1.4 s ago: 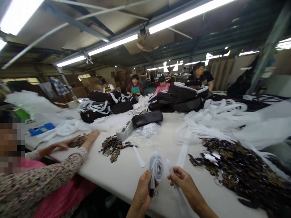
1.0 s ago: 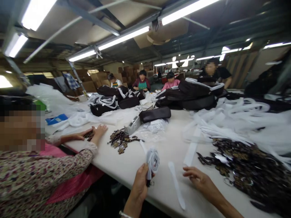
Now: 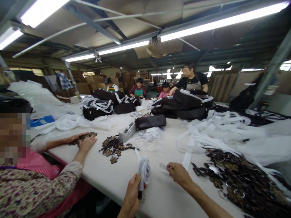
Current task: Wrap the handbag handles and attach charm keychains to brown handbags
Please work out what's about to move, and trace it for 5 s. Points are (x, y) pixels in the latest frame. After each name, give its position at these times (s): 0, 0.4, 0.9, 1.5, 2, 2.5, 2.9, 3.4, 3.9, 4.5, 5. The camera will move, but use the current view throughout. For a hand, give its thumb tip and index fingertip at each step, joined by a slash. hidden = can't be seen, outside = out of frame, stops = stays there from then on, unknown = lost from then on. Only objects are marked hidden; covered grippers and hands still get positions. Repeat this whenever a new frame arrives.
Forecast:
coiled strap in white wrapping: (144, 173) (142, 170) (157, 170) (164, 176) (168, 179) (169, 182) (170, 181) (170, 180) (171, 181) (170, 180) (168, 180)
short white wrapping strip: (164, 168) (153, 167) (163, 177) (169, 182) (179, 204) (179, 204) (178, 204) (178, 204) hidden hidden hidden
left hand: (143, 172)/(145, 175) (141, 170)/(143, 172) (156, 175)/(158, 177) (162, 182)/(160, 177) (165, 188)/(156, 171) (166, 190)/(163, 176) (166, 191)/(160, 174) (167, 189)/(162, 173) (166, 189)/(169, 184) (169, 182)/(171, 184) (165, 180)/(166, 182)
right hand: (169, 167)/(168, 171) (158, 166)/(160, 170) (165, 177)/(168, 185) (166, 180)/(167, 186) (166, 184)/(165, 184) (168, 189)/(166, 186) (168, 190)/(165, 182) (168, 185)/(167, 181) (172, 196)/(176, 207) (172, 182)/(176, 188) (171, 184)/(173, 181)

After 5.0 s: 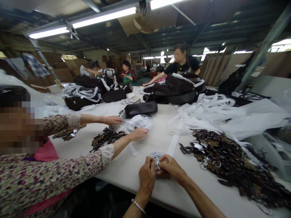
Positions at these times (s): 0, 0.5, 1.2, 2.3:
left hand: (152, 161)/(154, 162) (153, 163)/(156, 166) (155, 165)/(158, 167) (162, 164)/(161, 165)
right hand: (158, 164)/(161, 161) (158, 165)/(159, 161) (158, 164)/(157, 165) (156, 158)/(158, 162)

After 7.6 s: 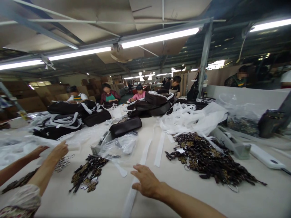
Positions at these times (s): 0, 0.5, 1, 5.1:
long white wrapping sleeve: (138, 177) (129, 202) (140, 182) hidden
left hand: (74, 136)/(65, 151) (77, 174)/(79, 182) (144, 176)/(143, 172) unknown
right hand: (132, 189)/(131, 173) (131, 191)/(132, 176) (141, 206)/(136, 192) (160, 184)/(163, 183)

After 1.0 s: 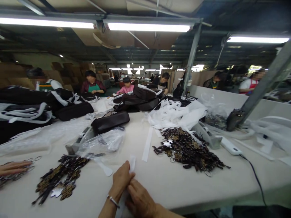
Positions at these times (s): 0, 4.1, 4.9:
dark leather shoulder strap: hidden (155, 181) (149, 170)
right hand: (128, 205)/(123, 192) (148, 181)/(152, 179) (141, 154)/(138, 151)

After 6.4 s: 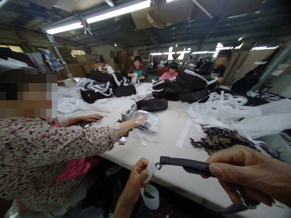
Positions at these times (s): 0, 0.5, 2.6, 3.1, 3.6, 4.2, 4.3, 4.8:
long white wrapping sleeve: (149, 185) (145, 188) (141, 195) (148, 195) (164, 185) (158, 175) (162, 182) (174, 184)
dark leather shoulder strap: (196, 167) (177, 171) hidden (173, 185) (177, 184) (187, 175) (188, 179) (188, 185)
left hand: (147, 169)/(148, 170) (139, 169)/(146, 176) (142, 193)/(149, 184) (154, 190)/(157, 187) (166, 191)/(167, 180) (158, 183)/(159, 180) (162, 192)/(164, 188) (169, 188)/(174, 180)
right hand: (204, 168)/(210, 187) (186, 173)/(199, 195) unknown

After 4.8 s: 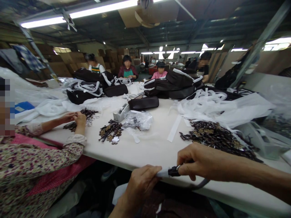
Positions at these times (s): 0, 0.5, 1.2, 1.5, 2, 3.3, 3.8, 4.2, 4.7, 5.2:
long white wrapping sleeve: (163, 173) (164, 177) (164, 178) (168, 175) (169, 180) (136, 175) (129, 168) (109, 170) (116, 168) (140, 157)
dark leather shoulder strap: (175, 171) (174, 175) (171, 175) (173, 173) (175, 178) (196, 94) (169, 91) (165, 109) (173, 48) (150, 0)
left hand: (159, 177)/(162, 169) (164, 183)/(167, 179) (167, 179)/(170, 183) (166, 181)/(168, 170) (172, 183)/(174, 184) (144, 149)/(149, 156) (136, 115)/(133, 126) (116, 146)/(116, 149) (130, 109)/(137, 114) unknown
right hand: (180, 171)/(185, 176) (180, 176)/(183, 180) (183, 179)/(183, 185) (176, 174)/(178, 178) (189, 185)/(188, 192) (204, 83)/(212, 92) (178, 67)/(196, 76) (216, 46)/(231, 52) unknown

